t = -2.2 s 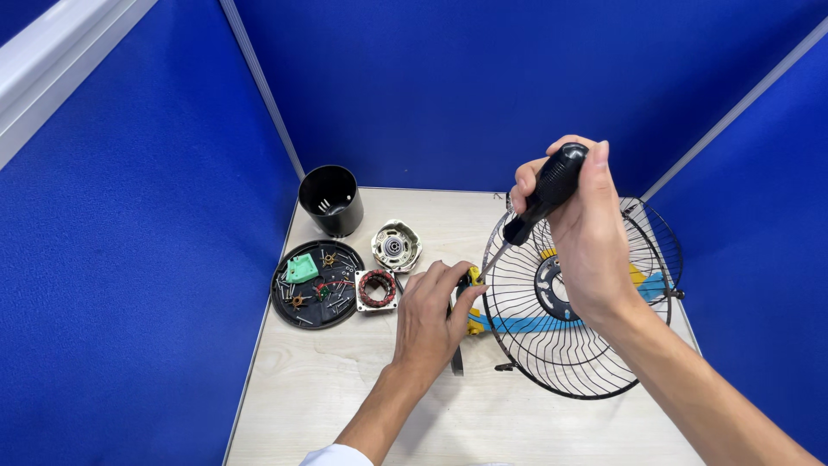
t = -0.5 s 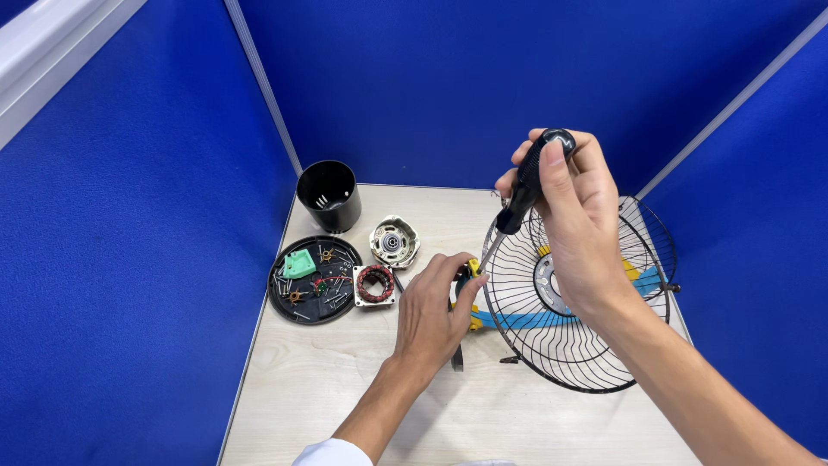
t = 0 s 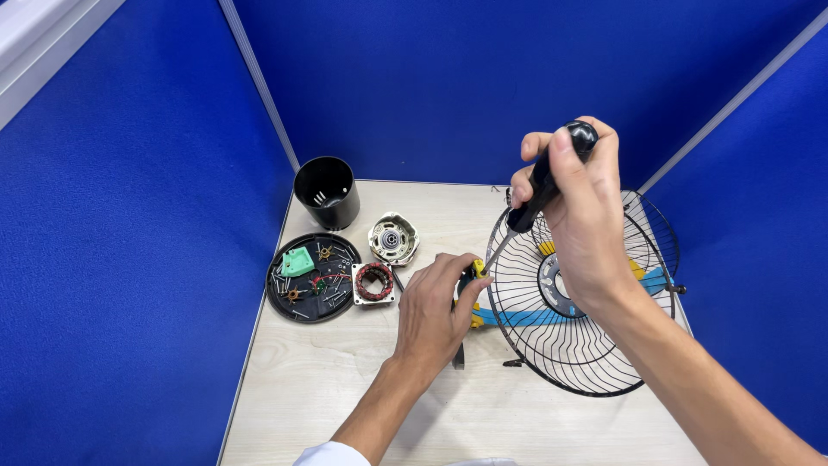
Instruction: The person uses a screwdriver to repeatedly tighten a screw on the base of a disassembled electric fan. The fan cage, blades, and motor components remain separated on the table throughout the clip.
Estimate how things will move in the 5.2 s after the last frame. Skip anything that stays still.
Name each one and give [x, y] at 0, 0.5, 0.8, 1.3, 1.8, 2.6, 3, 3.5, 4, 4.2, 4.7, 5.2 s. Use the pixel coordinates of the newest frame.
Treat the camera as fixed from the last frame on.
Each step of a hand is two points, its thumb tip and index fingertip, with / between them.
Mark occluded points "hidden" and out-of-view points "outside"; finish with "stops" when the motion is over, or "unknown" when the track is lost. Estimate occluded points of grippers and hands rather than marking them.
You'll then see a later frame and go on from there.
right hand: [564, 131]/[559, 127] [590, 131]/[543, 125] [563, 134]/[539, 142] [570, 124]/[536, 135] [573, 134]/[520, 143] [564, 135]/[532, 144] [578, 133]/[510, 121] [549, 158]/[529, 144] [570, 147]/[541, 139] [582, 142]/[534, 132] [567, 137]/[553, 136] [587, 136]/[532, 123]

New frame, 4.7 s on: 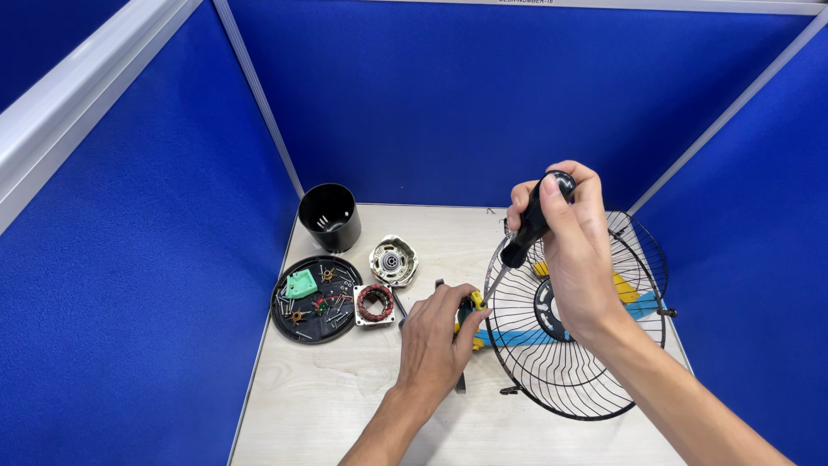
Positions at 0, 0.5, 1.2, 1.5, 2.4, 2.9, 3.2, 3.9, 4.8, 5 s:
right hand: [554, 178]/[542, 175] [573, 179]/[522, 164] [579, 164]/[518, 182] [556, 167]/[530, 181] [538, 177]/[517, 167] [563, 171]/[527, 162] [568, 170]/[511, 167] [564, 169]/[506, 173] [549, 180]/[525, 172] [550, 180]/[520, 167]

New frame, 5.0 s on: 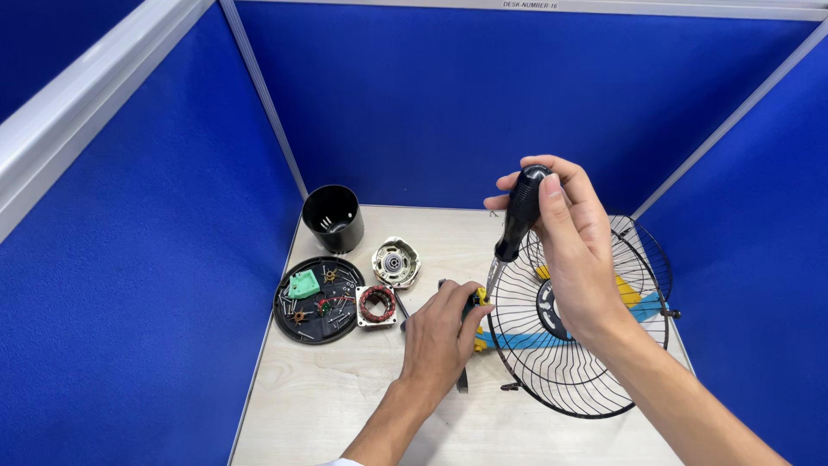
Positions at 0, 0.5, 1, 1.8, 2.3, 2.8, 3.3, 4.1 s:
black-handled screwdriver: [516, 232] [525, 231] [528, 230] [552, 212] [529, 250] [522, 271] [533, 268] [533, 264]
left hand: [490, 307]/[476, 291] [492, 309]/[477, 291] [494, 307]/[479, 289] [495, 301]/[479, 289] [499, 304]/[482, 284] [491, 299]/[478, 282] [495, 291]/[483, 268] [496, 272]/[493, 247]
right hand: [552, 178]/[522, 165] [580, 163]/[518, 177] [577, 161]/[523, 179] [584, 136]/[574, 138] [484, 261]/[492, 268] [488, 296]/[504, 297] [497, 282]/[498, 283] [498, 276]/[497, 277]

